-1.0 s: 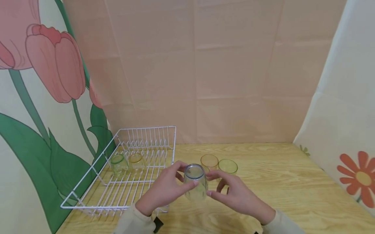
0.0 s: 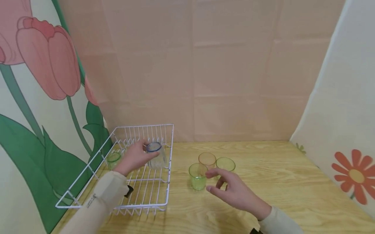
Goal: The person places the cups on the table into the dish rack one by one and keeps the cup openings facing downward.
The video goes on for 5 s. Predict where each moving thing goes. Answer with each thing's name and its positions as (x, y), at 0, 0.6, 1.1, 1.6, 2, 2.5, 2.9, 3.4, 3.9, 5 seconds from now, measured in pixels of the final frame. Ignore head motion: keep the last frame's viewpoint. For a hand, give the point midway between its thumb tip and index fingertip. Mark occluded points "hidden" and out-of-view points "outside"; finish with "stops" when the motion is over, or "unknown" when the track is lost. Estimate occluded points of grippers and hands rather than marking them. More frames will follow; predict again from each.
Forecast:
left hand: (164, 150) (162, 156) (161, 158) (160, 157) (159, 156) (170, 164) (186, 180) (185, 181) (180, 180) (188, 169)
right hand: (215, 182) (214, 183) (215, 184) (216, 183) (219, 180) (217, 175) (215, 171) (213, 169) (213, 169) (216, 172)

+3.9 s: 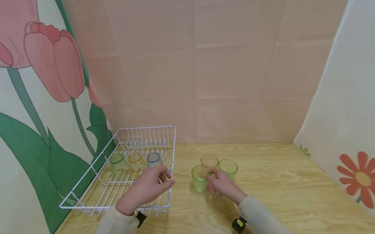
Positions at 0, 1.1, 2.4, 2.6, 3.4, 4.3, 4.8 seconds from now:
clear green cup: (200, 179) (203, 177) (204, 184) (204, 185) (204, 189) stops
left hand: (183, 181) (190, 171) (205, 178) (206, 179) (209, 183) (207, 181) (207, 186)

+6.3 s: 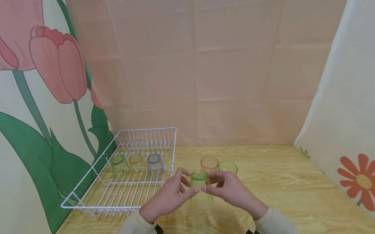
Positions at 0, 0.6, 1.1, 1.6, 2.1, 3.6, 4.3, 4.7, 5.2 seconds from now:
clear green cup: (200, 187) (200, 186) (199, 186) (198, 186) (199, 187) (191, 189) (165, 177) (146, 172) (123, 176)
left hand: (205, 182) (206, 184) (209, 184) (208, 186) (209, 187) (201, 185) (172, 172) (154, 167) (130, 171)
right hand: (213, 182) (212, 182) (211, 184) (211, 187) (211, 193) (212, 194) (214, 192) stops

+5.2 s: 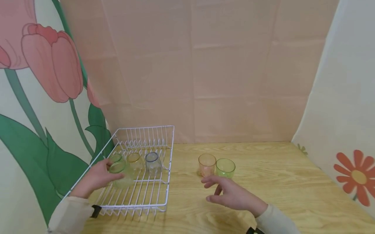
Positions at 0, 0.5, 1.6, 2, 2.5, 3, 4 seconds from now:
clear green cup: (121, 175) (108, 181) stops
left hand: (128, 170) (113, 174) (116, 178) (115, 178) (117, 166) (143, 166) (183, 172)
right hand: (213, 190) (213, 192) (214, 194) (214, 192) (227, 176) (244, 165) (243, 167)

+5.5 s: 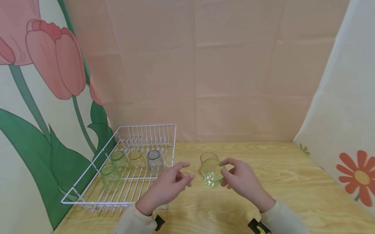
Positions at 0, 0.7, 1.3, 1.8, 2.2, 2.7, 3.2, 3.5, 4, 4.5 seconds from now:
clear green cup: (212, 173) (204, 180) (206, 181) (207, 186) (206, 186) (204, 183) stops
left hand: (202, 169) (207, 177) (209, 178) (211, 184) (212, 180) (208, 176) (209, 178) (209, 180) (209, 181) (208, 176)
right hand: (231, 167) (220, 172) (221, 168) (221, 170) (219, 173) (218, 172) (219, 170) (218, 173) (217, 176) (216, 175)

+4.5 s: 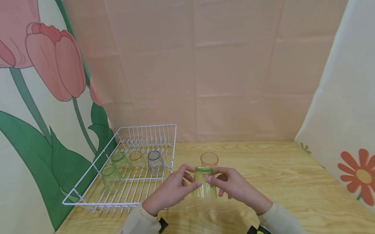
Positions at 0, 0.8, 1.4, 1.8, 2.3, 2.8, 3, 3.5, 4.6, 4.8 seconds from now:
clear green cup: (204, 183) (203, 183) (203, 183) (202, 184) (202, 185) (198, 185) (196, 184) (176, 170) (134, 162) (133, 166)
left hand: (208, 176) (207, 178) (208, 180) (209, 180) (210, 183) (209, 184) (205, 182) (186, 162) (141, 157) (139, 164)
right hand: (217, 175) (215, 179) (214, 181) (214, 182) (213, 186) (212, 186) (212, 187) (214, 186) (219, 184) (219, 183)

